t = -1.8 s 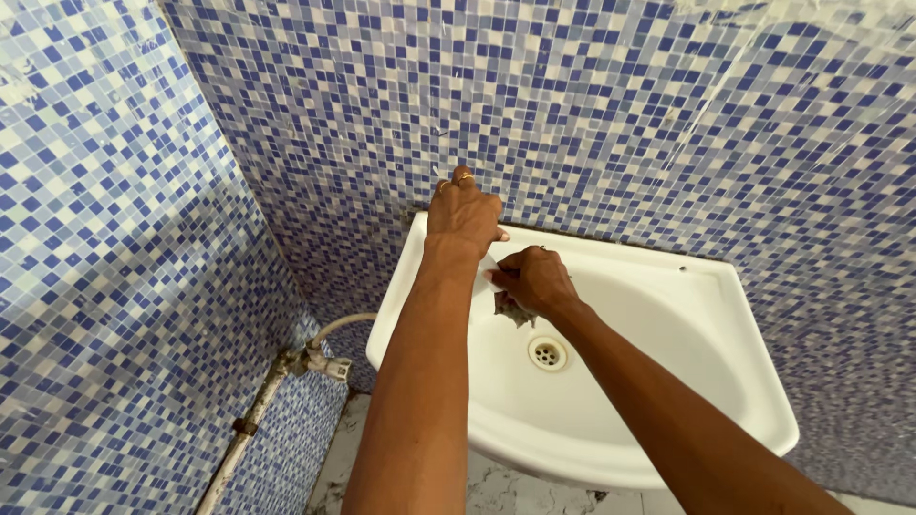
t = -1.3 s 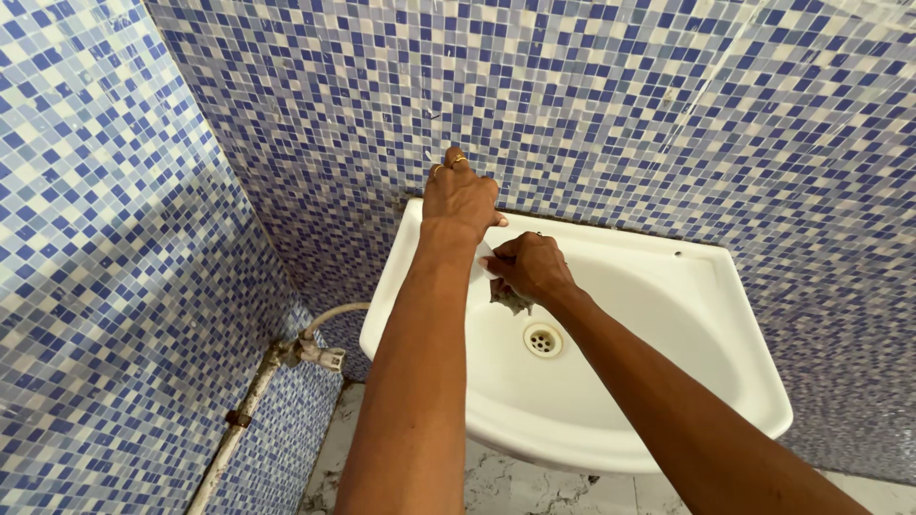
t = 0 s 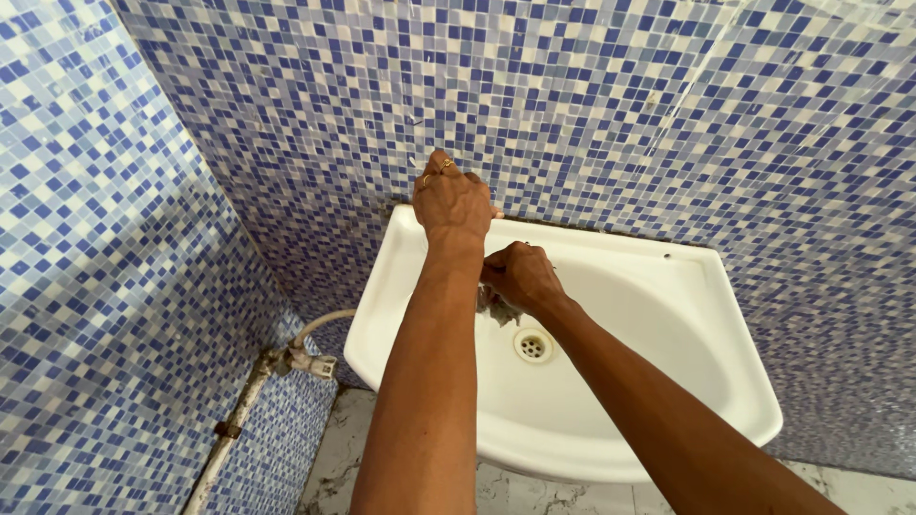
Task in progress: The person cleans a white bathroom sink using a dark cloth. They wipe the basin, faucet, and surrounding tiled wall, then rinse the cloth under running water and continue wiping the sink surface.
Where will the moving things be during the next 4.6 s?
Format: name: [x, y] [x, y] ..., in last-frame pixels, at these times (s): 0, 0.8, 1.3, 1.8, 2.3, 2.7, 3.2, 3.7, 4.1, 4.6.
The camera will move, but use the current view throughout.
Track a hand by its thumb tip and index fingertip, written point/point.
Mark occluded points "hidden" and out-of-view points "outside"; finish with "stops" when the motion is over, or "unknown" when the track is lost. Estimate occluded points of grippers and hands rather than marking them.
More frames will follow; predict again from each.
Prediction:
dark cloth: [497, 305] [492, 312] [488, 315] [522, 306] [552, 328] [576, 345] [552, 336] [494, 313] [477, 319] [481, 322]
left hand: [491, 216]/[455, 186] [498, 216]/[452, 194] [495, 206]/[453, 184] [562, 202]/[530, 163] [608, 250]/[581, 216] [594, 290]/[567, 266] [542, 313]/[521, 305] [486, 303]/[481, 306] [454, 290]/[453, 299] [476, 292]/[475, 300]
right hand: [475, 274]/[482, 277] [472, 267]/[486, 299] [472, 270]/[479, 300] [512, 261]/[512, 278] [573, 249]/[558, 254] [569, 298]/[563, 314] [547, 306]/[536, 302] [505, 296]/[487, 287] [480, 294]/[465, 294] [480, 296]/[469, 290]

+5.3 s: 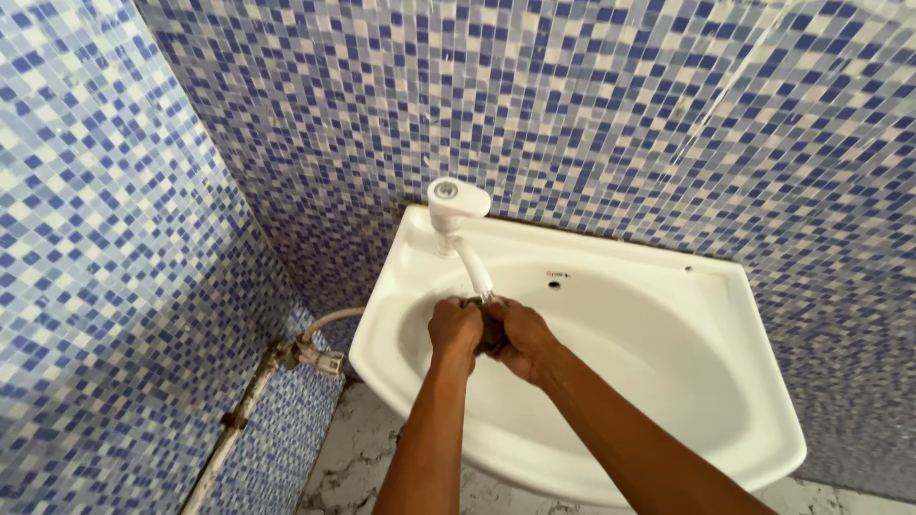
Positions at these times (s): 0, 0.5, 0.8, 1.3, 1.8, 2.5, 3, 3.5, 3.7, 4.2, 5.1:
dark cloth: [491, 330] [494, 319] [500, 308] [486, 321] [502, 296] [501, 297] [480, 319] [489, 314] [492, 305] [495, 295] [474, 326]
left hand: [474, 306]/[478, 307] [495, 316]/[485, 312] [501, 301]/[507, 303] [463, 294]/[481, 301] [504, 301]/[504, 296] [494, 294]/[496, 295] [453, 296]/[483, 310] [480, 308]/[490, 306] [490, 312]/[492, 300] [502, 305]/[485, 291] [453, 309]/[478, 311]
right hand: [491, 302]/[475, 304] [507, 293]/[488, 292] [511, 287]/[492, 298] [486, 303]/[464, 297] [518, 282]/[489, 298] [513, 280]/[488, 295] [532, 288]/[470, 303] [530, 286]/[470, 305] [533, 277]/[475, 296] [533, 277]/[479, 287] [519, 296]/[465, 308]

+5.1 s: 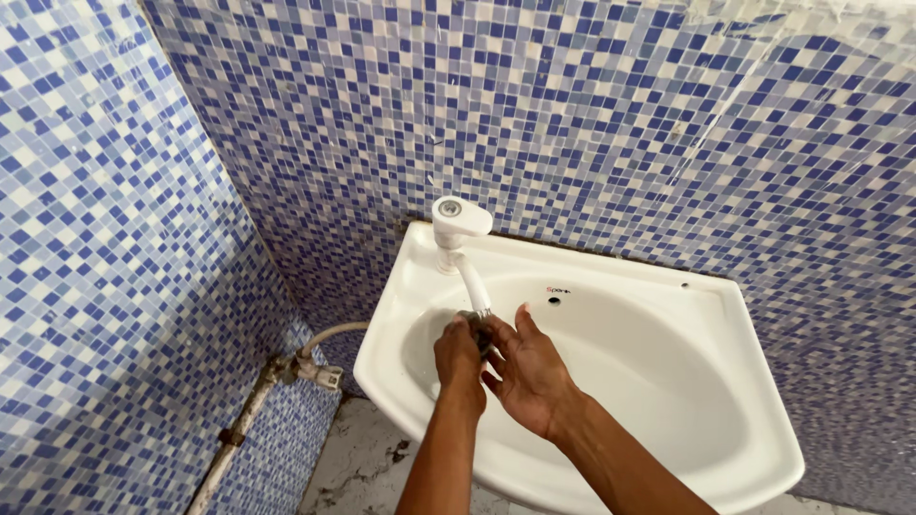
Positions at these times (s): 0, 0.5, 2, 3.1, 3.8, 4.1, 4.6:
dark cloth: [481, 335] [499, 316] [488, 322] [497, 340] [484, 323] stops
left hand: [460, 318]/[484, 320] [502, 336]/[503, 320] [494, 317]/[487, 302] [486, 303]/[493, 320] [447, 300]/[473, 303] [449, 297]/[461, 290] [449, 291]/[469, 289]
right hand: [526, 305]/[473, 317] [526, 291]/[484, 302] [525, 327]/[516, 327] [556, 333]/[544, 331] [504, 293]/[487, 291] stops

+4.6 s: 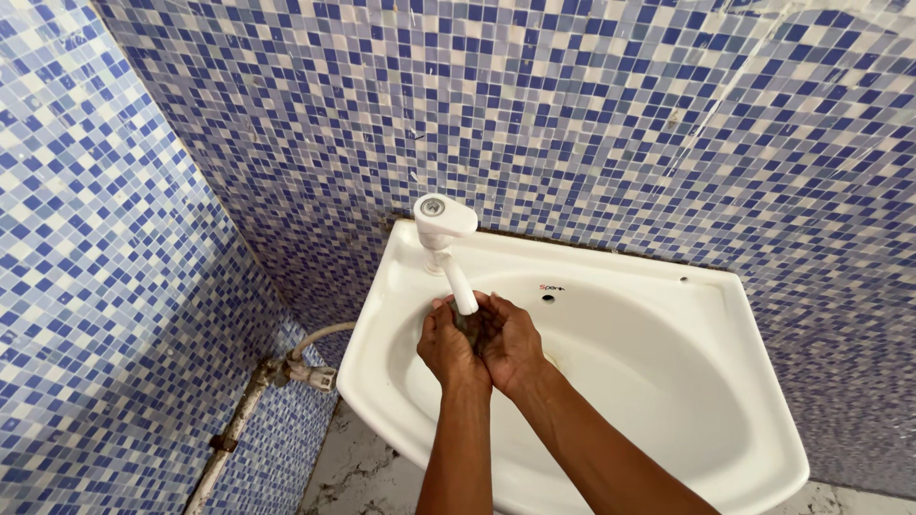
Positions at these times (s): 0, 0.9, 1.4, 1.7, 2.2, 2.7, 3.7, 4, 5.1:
dark cloth: [471, 325] [478, 328] [479, 332] [476, 334] [534, 309] [567, 227] [557, 260] [540, 297] [489, 342]
left hand: [435, 299]/[457, 296] [450, 303]/[465, 309] [443, 305]/[461, 315] [443, 308]/[463, 314] [510, 286]/[525, 292] [540, 194]/[562, 208] [535, 232]/[550, 240] [516, 272]/[535, 277] [457, 322]/[479, 318]
right hand: [496, 293]/[471, 293] [502, 307]/[483, 309] [500, 308]/[480, 310] [501, 310]/[484, 312] [567, 301]/[547, 295] [586, 215]/[570, 207] [568, 244]/[558, 240] [557, 283]/[539, 275] [513, 320]/[492, 316]

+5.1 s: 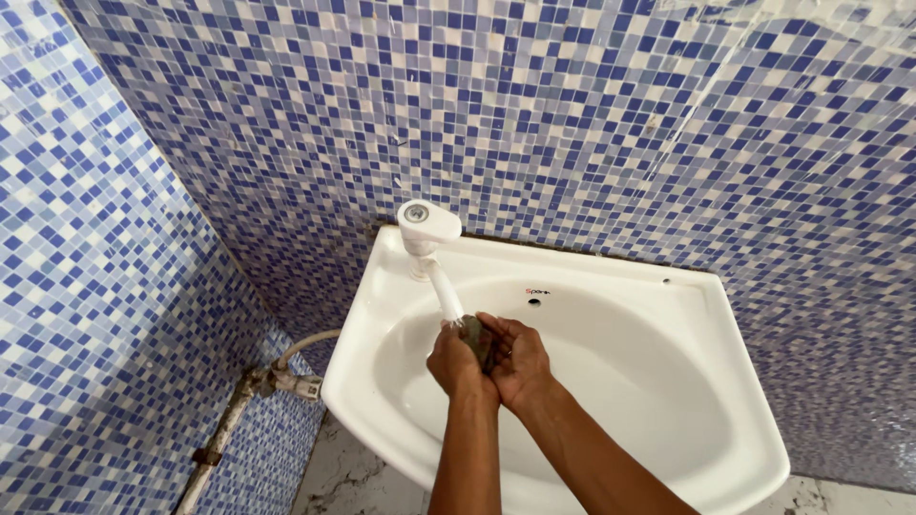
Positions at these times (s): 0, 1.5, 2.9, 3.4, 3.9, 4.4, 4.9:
dark cloth: [477, 340] [494, 339] [466, 172] [466, 181] [484, 188] [533, 241] [511, 320]
left hand: [445, 321]/[467, 317] [470, 314]/[485, 321] [421, 151]/[457, 156] [429, 164]/[460, 167] [454, 165]/[476, 168] [507, 219]/[525, 212] [484, 300]/[504, 296]
right hand: [501, 319]/[480, 315] [527, 329]/[504, 318] [485, 154]/[469, 154] [479, 149]/[459, 169] [504, 167]/[490, 168] [554, 226]/[540, 223] [532, 300]/[515, 293]

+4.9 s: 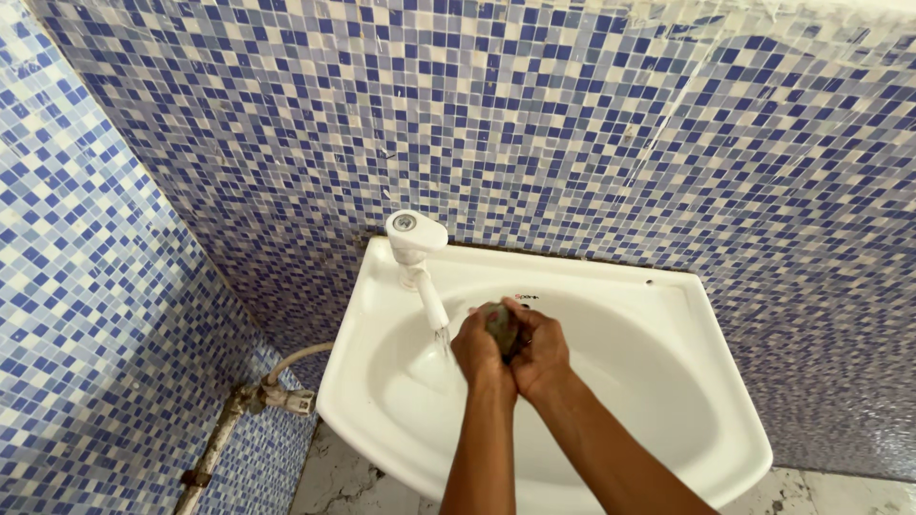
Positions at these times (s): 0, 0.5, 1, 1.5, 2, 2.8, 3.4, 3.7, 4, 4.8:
dark cloth: [499, 326] [453, 348] [449, 347] [444, 345] [444, 345] [445, 343] [467, 341] [495, 331] [520, 320] [672, 258]
left hand: [472, 307]/[491, 303] [417, 331]/[439, 327] [411, 331]/[436, 329] [405, 328]/[432, 329] [409, 321]/[433, 331] [408, 318]/[431, 324] [442, 319]/[454, 321] [471, 305]/[488, 313] [495, 292]/[513, 301] [650, 220]/[668, 233]
right hand: [519, 306]/[503, 300] [480, 322]/[458, 321] [477, 323]/[456, 322] [476, 325]/[455, 324] [479, 327]/[456, 323] [480, 323]/[456, 318] [505, 330]/[482, 321] [533, 324]/[515, 313] [559, 315]/[541, 303] [703, 252]/[682, 235]

